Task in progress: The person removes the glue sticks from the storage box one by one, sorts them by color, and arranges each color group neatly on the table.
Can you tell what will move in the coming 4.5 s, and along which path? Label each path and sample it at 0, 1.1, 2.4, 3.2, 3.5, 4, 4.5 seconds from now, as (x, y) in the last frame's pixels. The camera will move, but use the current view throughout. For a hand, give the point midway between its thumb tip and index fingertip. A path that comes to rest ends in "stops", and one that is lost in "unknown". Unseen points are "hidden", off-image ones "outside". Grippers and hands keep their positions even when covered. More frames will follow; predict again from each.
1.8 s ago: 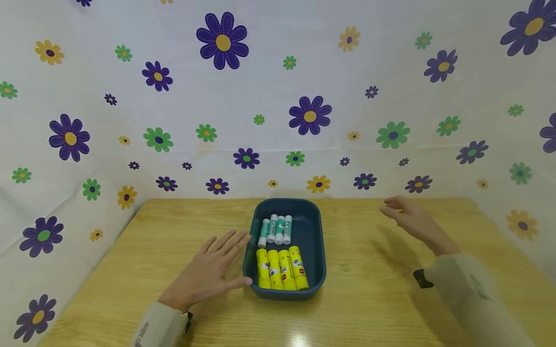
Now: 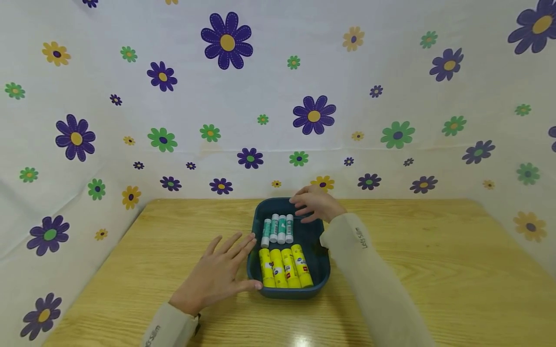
green and white glue stick: (289, 228) (289, 229) (295, 206) (326, 207) (333, 215) (341, 218) (350, 229)
right hand: (294, 197) (291, 215) (296, 199) (323, 200) (331, 206) (340, 210) (348, 221)

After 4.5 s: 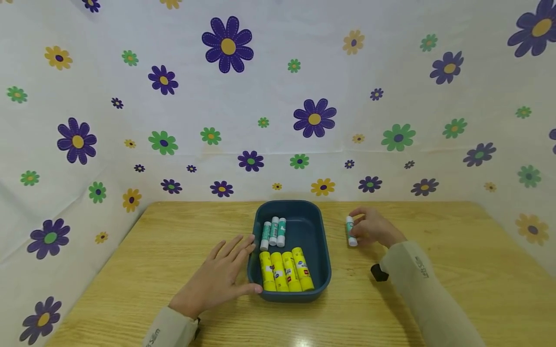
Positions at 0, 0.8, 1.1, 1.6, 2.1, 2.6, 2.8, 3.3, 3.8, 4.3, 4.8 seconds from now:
right hand: (348, 223) (352, 226) (352, 226) (352, 224) (352, 220) (334, 191) (323, 190) (301, 198) (292, 207) (286, 215) (279, 220)

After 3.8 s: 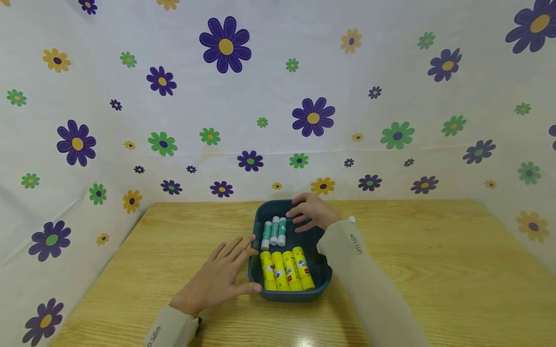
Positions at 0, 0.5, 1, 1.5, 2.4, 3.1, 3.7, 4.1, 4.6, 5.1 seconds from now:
green and white glue stick: (281, 231) (281, 231) (280, 231) (279, 228) (299, 206) (316, 201) (335, 205) (346, 209) (355, 215) (362, 223)
right hand: (291, 207) (286, 215) (279, 219) (279, 220) (298, 197) (315, 194) (333, 197) (343, 200) (352, 207) (358, 216)

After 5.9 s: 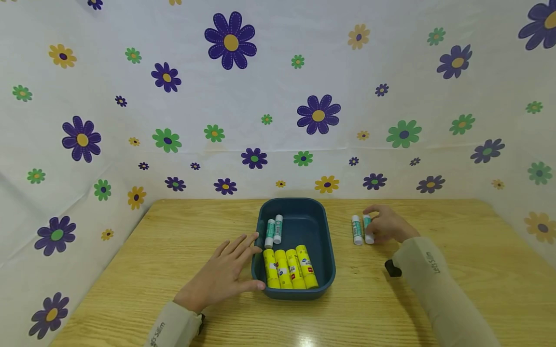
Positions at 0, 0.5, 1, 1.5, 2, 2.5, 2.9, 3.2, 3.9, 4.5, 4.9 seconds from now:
right hand: (364, 223) (363, 223) (364, 221) (360, 201) (342, 192) (320, 193) (306, 196) (298, 201) (289, 211) (279, 216) (275, 218)

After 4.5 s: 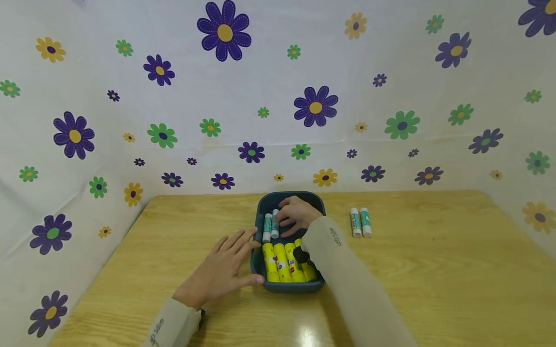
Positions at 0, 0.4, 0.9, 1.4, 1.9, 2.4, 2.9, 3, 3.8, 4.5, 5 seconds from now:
green and white glue stick: (275, 224) (274, 222) (279, 214) (292, 197) (313, 191) (328, 194) (348, 200) (350, 201) (379, 215) (377, 224) (376, 225)
right hand: (277, 211) (273, 213) (278, 206) (292, 189) (311, 183) (325, 187) (345, 192) (347, 193) (375, 208) (372, 218) (371, 219)

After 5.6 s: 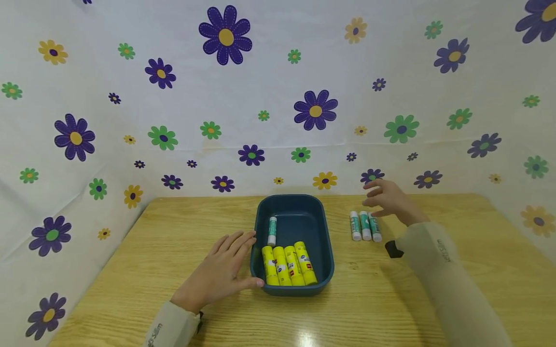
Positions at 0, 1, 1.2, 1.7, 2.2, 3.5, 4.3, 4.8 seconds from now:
green and white glue stick: (272, 230) (272, 230) (272, 230) (272, 230) (272, 230) (273, 215) (311, 199) (335, 200)
right hand: (360, 195) (291, 196) (287, 200) (281, 209) (276, 216) (271, 209) (310, 191) (333, 192)

